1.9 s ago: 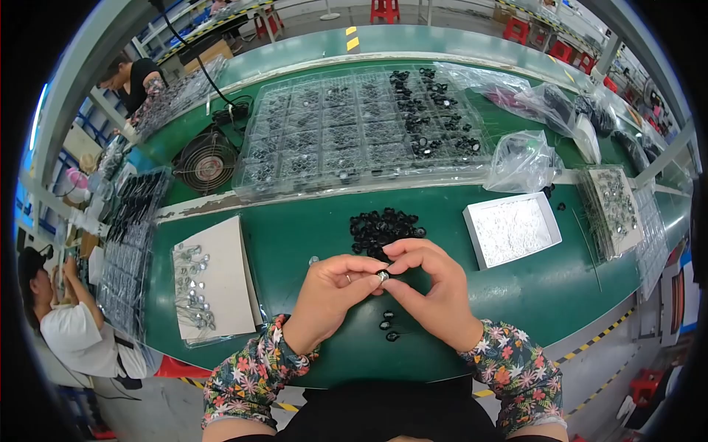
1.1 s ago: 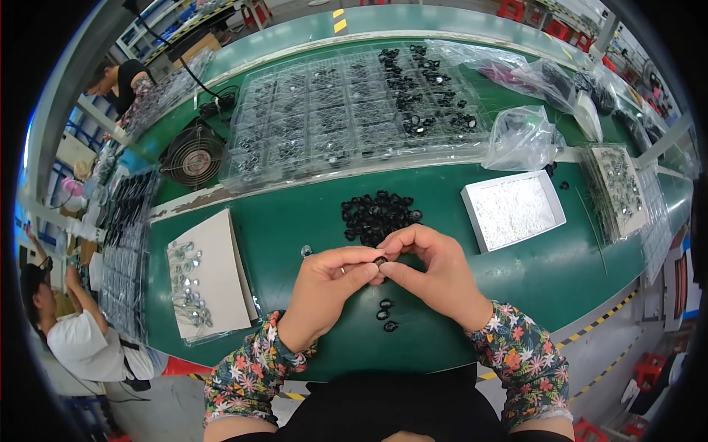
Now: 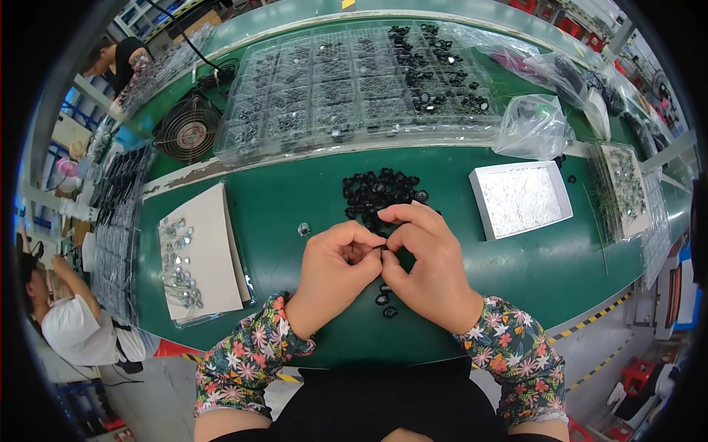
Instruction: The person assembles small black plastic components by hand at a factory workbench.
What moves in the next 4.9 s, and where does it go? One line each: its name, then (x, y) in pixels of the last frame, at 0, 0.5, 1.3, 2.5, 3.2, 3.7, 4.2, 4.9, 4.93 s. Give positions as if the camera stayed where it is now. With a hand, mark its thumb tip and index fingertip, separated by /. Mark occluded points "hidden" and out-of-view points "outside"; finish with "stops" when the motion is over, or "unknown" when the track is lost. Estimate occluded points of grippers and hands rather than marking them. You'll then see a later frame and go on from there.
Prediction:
black round housing with silver insert: (382, 249) (374, 241) (377, 262) (381, 287) stops
small silver disc with thin wires: (303, 229) (303, 229) (303, 229) (302, 234) (308, 238) (308, 236) (268, 197) (403, 253) (403, 253)
left hand: (377, 253)/(384, 245) (374, 250)/(385, 222) (377, 273)/(386, 254) (306, 238)/(307, 230) (305, 244)/(305, 238) (312, 243)/(312, 235) (259, 201)/(267, 183) (398, 254)/(409, 243) (398, 254)/(409, 244)
right hand: (390, 254)/(400, 249) (397, 249)/(397, 242) (468, 245)/(469, 238) (401, 269)/(400, 265) (346, 257)/(324, 240) (330, 251)/(332, 244) (347, 281)/(321, 248) (450, 249)/(452, 230) (439, 252)/(442, 233)

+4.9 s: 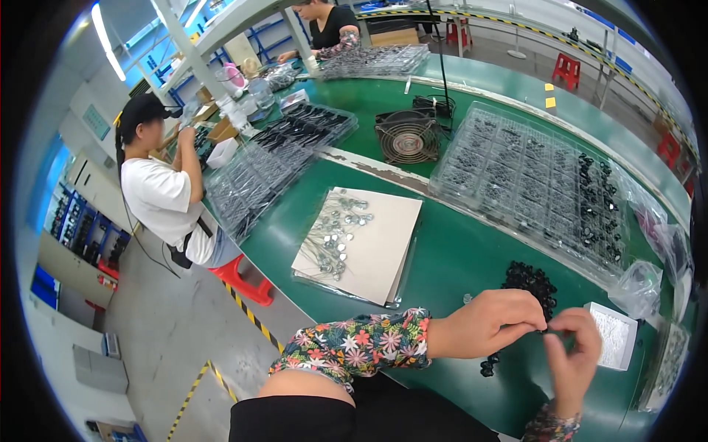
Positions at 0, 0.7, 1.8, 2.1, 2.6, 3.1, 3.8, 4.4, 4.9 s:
small silver disc with thin wires: (544, 329) (531, 321) (524, 315) (524, 314) (516, 301) (528, 311) (561, 314) (602, 315) (540, 321)
black round plastic housing: (547, 335) (547, 335) (547, 335) (547, 335) (547, 335) hidden hidden hidden (521, 313)
left hand: (533, 330)/(546, 326) (526, 324)/(533, 315) (512, 320)/(519, 314) (509, 319)/(519, 308) (506, 296)/(514, 300) (508, 305)/(523, 309) (519, 312)/(534, 297) (537, 338)/(540, 335) (512, 311)/(527, 307)
right hand: (552, 343)/(562, 331) (539, 329)/(545, 328) (526, 327)/(532, 329) (527, 323)/(535, 325) (605, 336)/(606, 337) (528, 325)/(540, 313) (560, 322)/(570, 318) (594, 320)/(606, 318) (535, 330)/(547, 324)

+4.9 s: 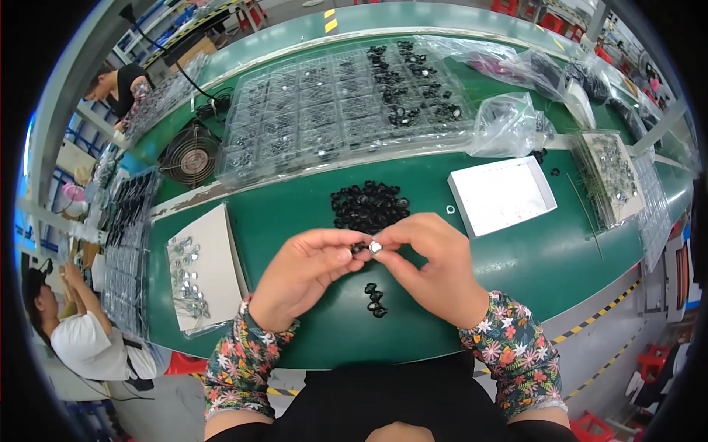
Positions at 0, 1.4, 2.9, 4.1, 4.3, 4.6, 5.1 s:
small silver disc with thin wires: (375, 246) (369, 261) (366, 264) (367, 258) (365, 256) stops
black round plastic housing: (358, 248) (365, 257) (365, 262) (364, 257) stops
left hand: (348, 252)/(364, 236) (363, 265)/(376, 247) (362, 269)/(377, 251) (359, 265)/(367, 251) (359, 264)/(365, 249) (354, 262)/(364, 246) (348, 254)/(362, 248)
right hand: (388, 253)/(391, 241) (380, 266)/(386, 259) (370, 272)/(385, 262) (380, 261)/(383, 254) (381, 257)/(383, 252) (379, 256)/(385, 252) (375, 260)/(381, 250)

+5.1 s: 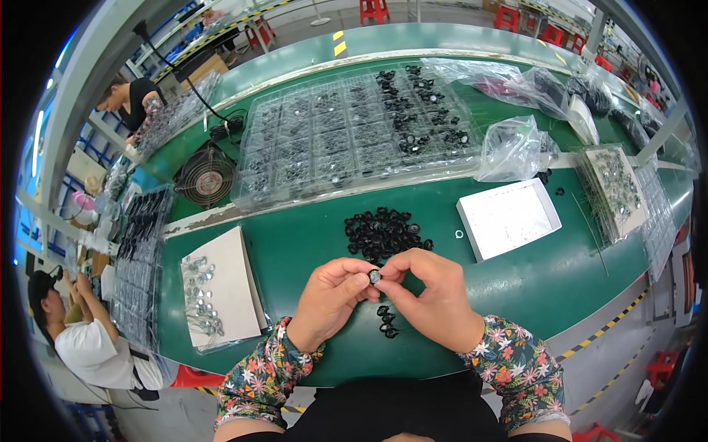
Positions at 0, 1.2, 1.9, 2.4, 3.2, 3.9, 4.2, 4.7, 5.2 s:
small silver disc with thin wires: (374, 276) (372, 277) (365, 271) (366, 271) (365, 265) (368, 268) (366, 270) (349, 269) (342, 254)
black round plastic housing: (374, 276) (372, 277) (365, 271) (366, 271) (365, 265) (368, 268) (366, 270) (349, 269) (342, 254)
long thin wooden stick: (594, 234) (594, 234) (594, 234) (594, 234) (594, 234) (594, 234) (594, 234) (594, 234) (582, 216)
left hand: (362, 276)/(376, 269) (360, 278)/(373, 270) (351, 263)/(375, 267) (353, 262)/(374, 266) (351, 264)/(370, 252) (356, 269)/(373, 252) (354, 269)/(373, 253) (344, 270)/(353, 259) (333, 256)/(350, 242)
right hand: (389, 281)/(394, 272) (384, 281)/(393, 278) (378, 277)/(387, 277) (382, 277)/(389, 278) (376, 287)/(386, 269) (393, 275)/(392, 269) (387, 279)/(389, 271) (449, 233)/(458, 214) (587, 215)/(588, 214)

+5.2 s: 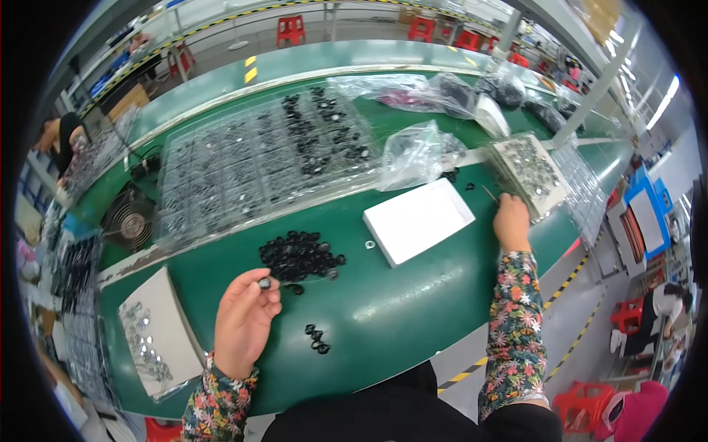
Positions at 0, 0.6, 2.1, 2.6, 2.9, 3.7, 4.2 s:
small silver disc with thin wires: (264, 283) (282, 284) (291, 288) (290, 294) (289, 286) (298, 292) (311, 310)
black round plastic housing: (264, 283) (282, 284) (291, 288) (292, 293) (290, 286) (301, 293) (312, 310)
long thin wooden stick: (503, 208) (452, 209) (330, 301) (324, 308) (329, 304) (491, 236) (491, 236)
left hand: (257, 286)/(270, 270) (274, 288)/(285, 270) (284, 297)/(289, 280) (285, 303)/(291, 287) (281, 295)/(289, 276) (291, 295)/(303, 284) (306, 308)/(316, 297)
right hand: (509, 206)/(509, 204) (455, 211)/(451, 207) (340, 296)/(323, 284) (335, 299)/(318, 287) (346, 296)/(328, 285) (502, 213)/(502, 198) (325, 316)/(309, 301)

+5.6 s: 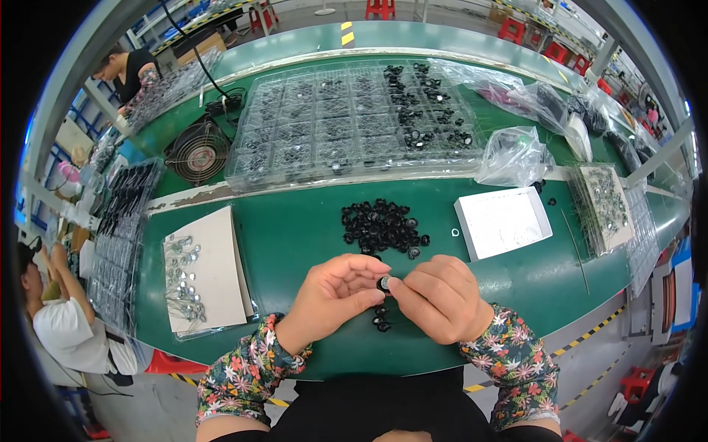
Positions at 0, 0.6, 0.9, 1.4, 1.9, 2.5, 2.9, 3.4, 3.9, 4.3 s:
small silver disc with thin wires: (385, 283) (385, 286) (386, 287) (386, 286) (383, 284) (383, 284) (385, 285) (386, 284) (378, 271) (375, 273)
black round plastic housing: (384, 284) (384, 286) (386, 287) (386, 286) (383, 283) (382, 283) (385, 283) (386, 283) (378, 271) (375, 273)
left hand: (382, 298)/(391, 268) (383, 300)/(388, 273) (383, 300)/(392, 273) (381, 300)/(389, 278) (379, 296)/(384, 273) (377, 294)/(385, 275) (381, 293)/(393, 273) (381, 292)/(394, 275) (376, 280)/(384, 262) (376, 275)/(380, 265)
right hand: (407, 298)/(400, 281) (409, 300)/(398, 287) (409, 302)/(399, 289) (407, 299)/(400, 293) (388, 291)/(402, 272) (388, 287)/(401, 273) (391, 286)/(402, 273) (391, 283)/(400, 273) (389, 276)/(395, 271) (385, 277)/(397, 274)

